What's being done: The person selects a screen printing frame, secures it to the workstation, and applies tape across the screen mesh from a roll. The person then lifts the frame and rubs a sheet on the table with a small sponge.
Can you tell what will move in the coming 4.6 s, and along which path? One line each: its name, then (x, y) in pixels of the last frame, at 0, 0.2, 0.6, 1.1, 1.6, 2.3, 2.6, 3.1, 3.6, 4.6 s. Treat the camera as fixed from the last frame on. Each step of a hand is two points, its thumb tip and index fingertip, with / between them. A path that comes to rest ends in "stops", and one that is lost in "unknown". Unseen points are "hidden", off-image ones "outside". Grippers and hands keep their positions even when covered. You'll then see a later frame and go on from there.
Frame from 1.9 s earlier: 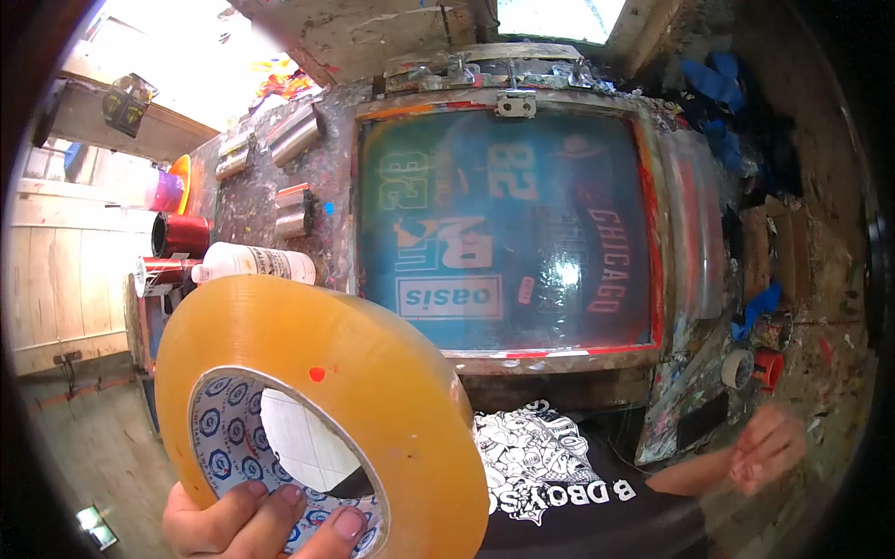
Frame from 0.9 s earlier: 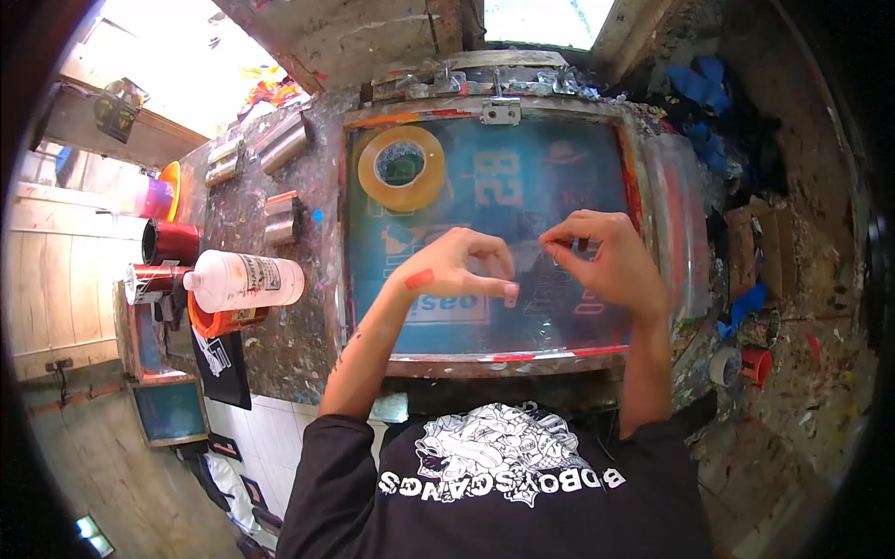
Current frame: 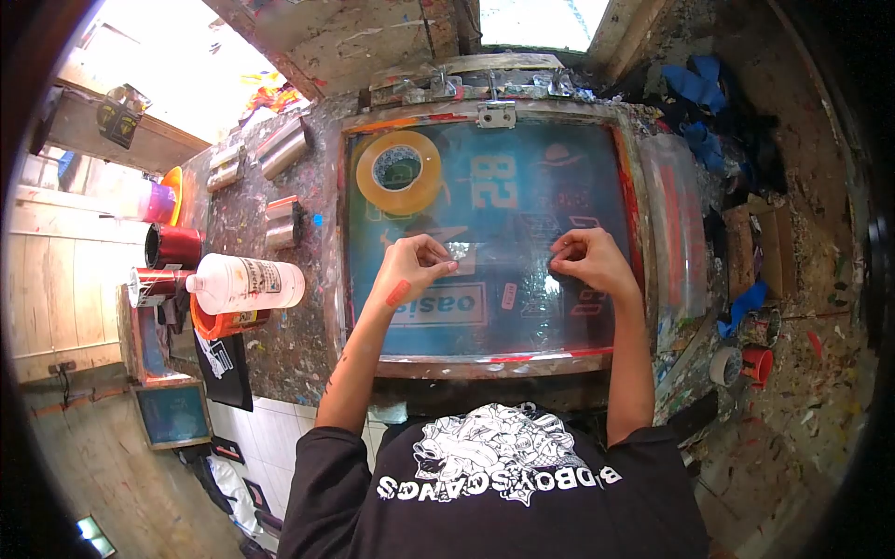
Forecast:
roll of clear yellowish packing tape: (399, 172) (399, 172) (399, 172) (399, 172) (398, 170) (342, 329) (273, 439) (361, 182) (388, 165) (388, 165)
strip of clear tape: hidden hidden hidden hidden hidden (537, 357) (570, 345) (609, 330) (509, 255) (502, 241)
left hand: (456, 267)/(444, 262) (456, 268)/(440, 259) (448, 261)/(432, 249) (473, 284)/(471, 249) (431, 205)/(412, 179) (401, 407)/(396, 350) outside (416, 225)/(422, 198) (492, 227)/(484, 182) (448, 248)/(434, 231)
right hand: (555, 267)/(556, 254) (554, 266)/(558, 253) (554, 262)/(568, 247) (539, 282)/(538, 248) (452, 166)/(442, 142) (660, 338)/(662, 347) (746, 468)/(749, 463) (644, 308)/(646, 299) (539, 249)/(540, 239) (551, 246)/(558, 236)

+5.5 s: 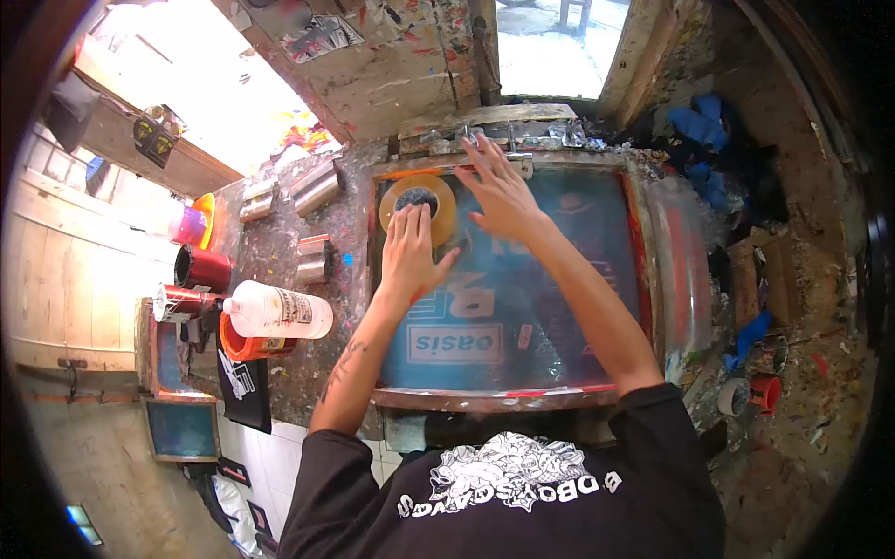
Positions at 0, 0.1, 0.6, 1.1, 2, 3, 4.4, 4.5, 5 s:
roll of clear yellowish packing tape: (418, 211) (417, 211) (395, 361) (322, 429) (418, 209) stops
strip of clear tape: hidden hidden (525, 363) (576, 524) (525, 288) (517, 268) (530, 260) (536, 263) (541, 281)
left hand: (449, 241)/(434, 207) (440, 240)/(425, 212) (428, 378)/(410, 343) outside (507, 261)/(505, 227) (466, 274)/(459, 270) (491, 260)/(494, 242) (505, 265)/(506, 243) (498, 282)/(496, 273)
right hand: (470, 201)/(464, 176) (465, 207)/(461, 191) (615, 343)/(618, 350) (733, 390)/(729, 396) (561, 271)/(553, 258) (567, 270)/(568, 259) (572, 262)/(577, 259) (572, 270)/(574, 265) (581, 277)/(585, 272)

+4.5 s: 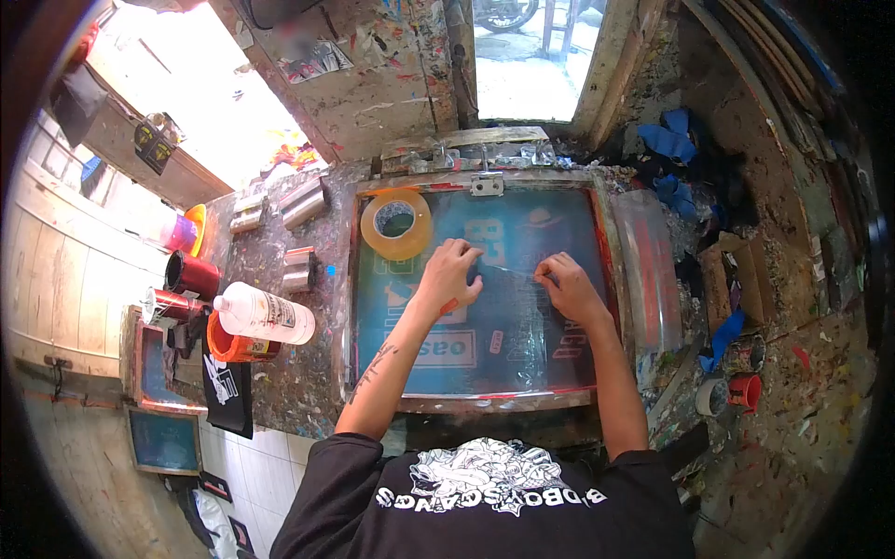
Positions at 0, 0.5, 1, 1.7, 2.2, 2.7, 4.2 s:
strip of clear tape: (506, 273) (511, 288) (502, 294) (495, 295) (488, 292) (487, 291) (487, 301)
left hand: (476, 274)/(478, 254) (470, 290)/(468, 282) (450, 295)/(449, 291) (443, 298)/(439, 293) (436, 285)/(435, 283) (434, 277)/(435, 276) (442, 296)/(438, 292)

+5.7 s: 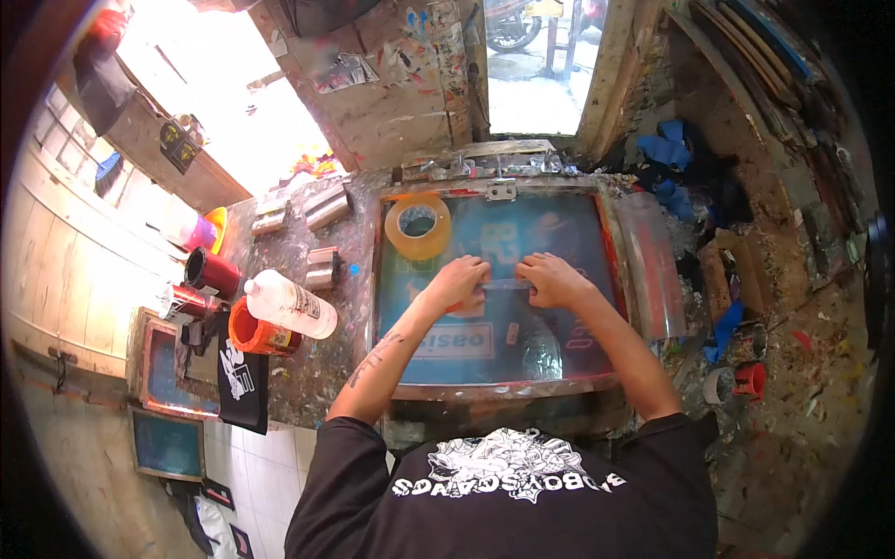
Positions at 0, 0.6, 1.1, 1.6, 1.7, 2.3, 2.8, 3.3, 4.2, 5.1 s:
roll of clear yellowish packing tape: (418, 225) (417, 225) (425, 289) (360, 326) (343, 375) (381, 339) (424, 339) stops
strip of clear tape: hidden hidden hidden (559, 401) (588, 479) (622, 338) (541, 280) (514, 280) (494, 258) (505, 284)
left hand: (480, 295)/(482, 280) (444, 265)/(438, 245) (432, 309)/(406, 291) (430, 410)/(430, 354) (449, 504)/(367, 417) (427, 397)/(436, 374) (452, 369)/(457, 332) (474, 294)/(465, 295) (448, 263)/(440, 267) (461, 286)/(456, 288)
right hand: (530, 295)/(524, 279) (486, 238)/(486, 211) (470, 271)/(469, 273) (683, 358)/(686, 356) (739, 388)/(736, 388) (637, 314)/(638, 308) (572, 272)/(565, 262) (554, 259)/(553, 254) (537, 257)/(538, 260) (551, 281)/(554, 285)

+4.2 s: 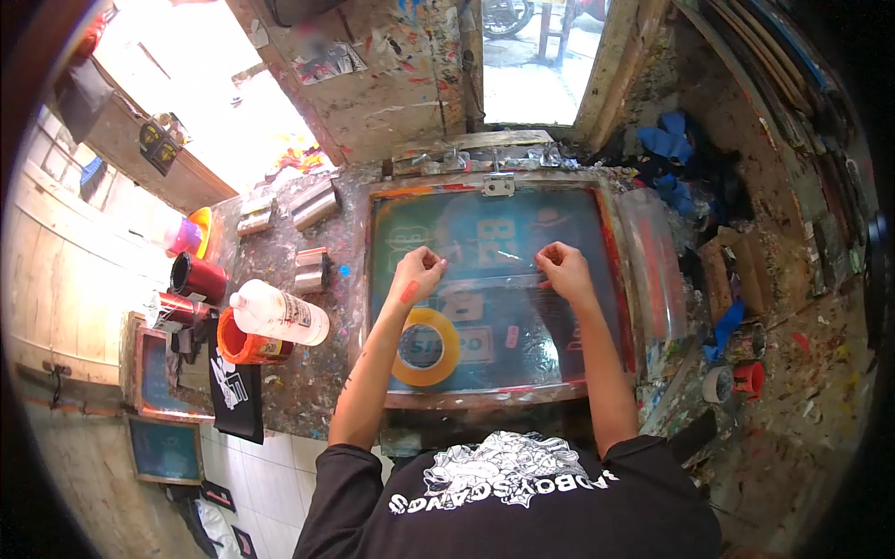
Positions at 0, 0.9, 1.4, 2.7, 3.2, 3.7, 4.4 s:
roll of clear yellowish packing tape: (422, 347) (422, 347) (422, 347) (422, 347) (419, 344) (312, 195) (314, 202)
strip of clear tape: (491, 257) (504, 284) (505, 292) stops
left hand: (443, 263)/(435, 267) (458, 288)/(452, 290) (459, 292)/(453, 293) (464, 294)/(468, 291) (444, 386)/(431, 366) (335, 214)/(321, 204) (494, 401)/(488, 362)
right hand: (537, 256)/(537, 259) (551, 281)/(554, 285) (551, 289)/(558, 290) (543, 291)/(544, 290) (466, 378)/(457, 365) (529, 326)/(530, 307) (489, 408)/(490, 390)

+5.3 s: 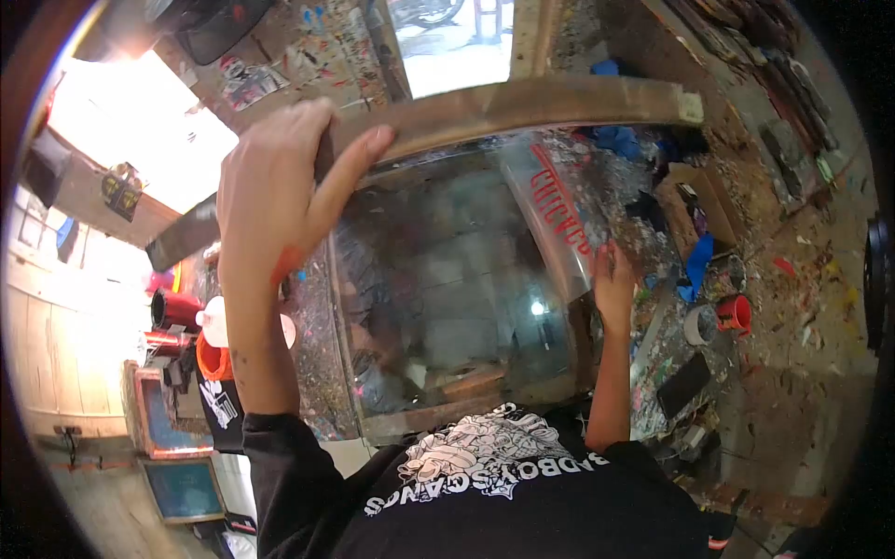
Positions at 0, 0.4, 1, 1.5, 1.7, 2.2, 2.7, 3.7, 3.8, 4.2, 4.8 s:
wooden screen printing frame with blue mesh: (441, 133) (402, 99) (418, 87) (411, 89) (406, 90) (409, 101) (418, 88) (419, 86) (422, 88) (443, 180) (448, 266)
clear sheet with red CHICAGO print: (557, 212) (494, 257) (494, 257) (494, 257) (494, 257) (494, 257) (494, 257) (494, 257) (494, 257) (494, 257) hidden
left hand: (386, 136)/(319, 142) (369, 45)/(311, 63) outside/(309, 27) outside/(311, 16) (314, 1)/(312, 2) (315, 2)/outside outside/(292, 15) outside/(294, 28) outside/(294, 29) (405, 208)/(334, 216) (454, 385)/(438, 373)
right hand: (600, 250)/(609, 240) (571, 233)/(574, 227) (608, 163)/(615, 162) (602, 154)/(615, 168) (601, 154)/(612, 168) (606, 155)/(609, 165) (653, 240)/(662, 226) (656, 268)/(664, 272) (644, 251)/(660, 252) (586, 286)/(604, 256) (604, 273)/(608, 244)

